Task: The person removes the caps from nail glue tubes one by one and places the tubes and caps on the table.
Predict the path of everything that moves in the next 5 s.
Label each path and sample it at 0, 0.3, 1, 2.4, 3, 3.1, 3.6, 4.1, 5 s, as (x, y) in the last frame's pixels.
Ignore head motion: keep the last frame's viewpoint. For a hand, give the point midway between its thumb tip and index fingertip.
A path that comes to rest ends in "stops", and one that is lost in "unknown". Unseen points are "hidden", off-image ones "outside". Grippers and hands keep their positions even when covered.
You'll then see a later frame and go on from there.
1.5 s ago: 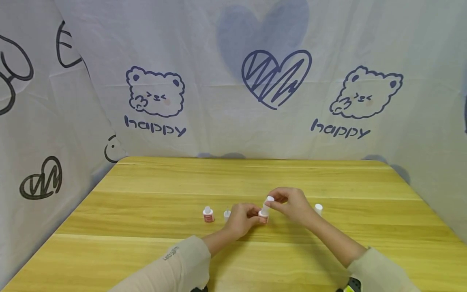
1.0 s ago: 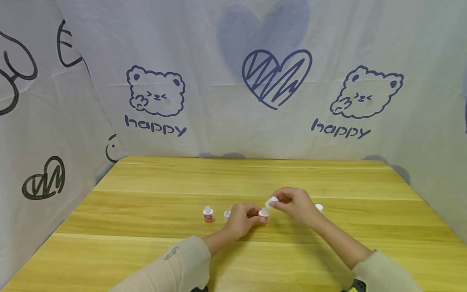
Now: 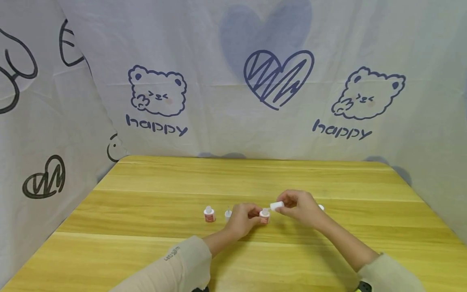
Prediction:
white nail glue cap: (277, 206) (278, 208) (283, 213) (282, 217) stops
left hand: (263, 214) (263, 214) (263, 213) (264, 214) (264, 213) (264, 213) (263, 213) (265, 213) (267, 197)
right hand: (273, 204) (272, 207) (275, 212) (277, 215) (278, 216) (277, 216) (277, 215) (279, 216) (290, 204)

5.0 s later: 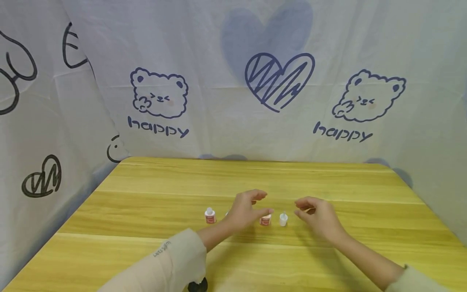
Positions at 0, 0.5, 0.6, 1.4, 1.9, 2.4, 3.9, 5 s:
left hand: (268, 199) (278, 194) (282, 194) (308, 209) (313, 223) (311, 223) (313, 217) (312, 217)
right hand: (290, 205) (305, 194) (307, 193) (316, 199) (314, 203) (312, 205) stops

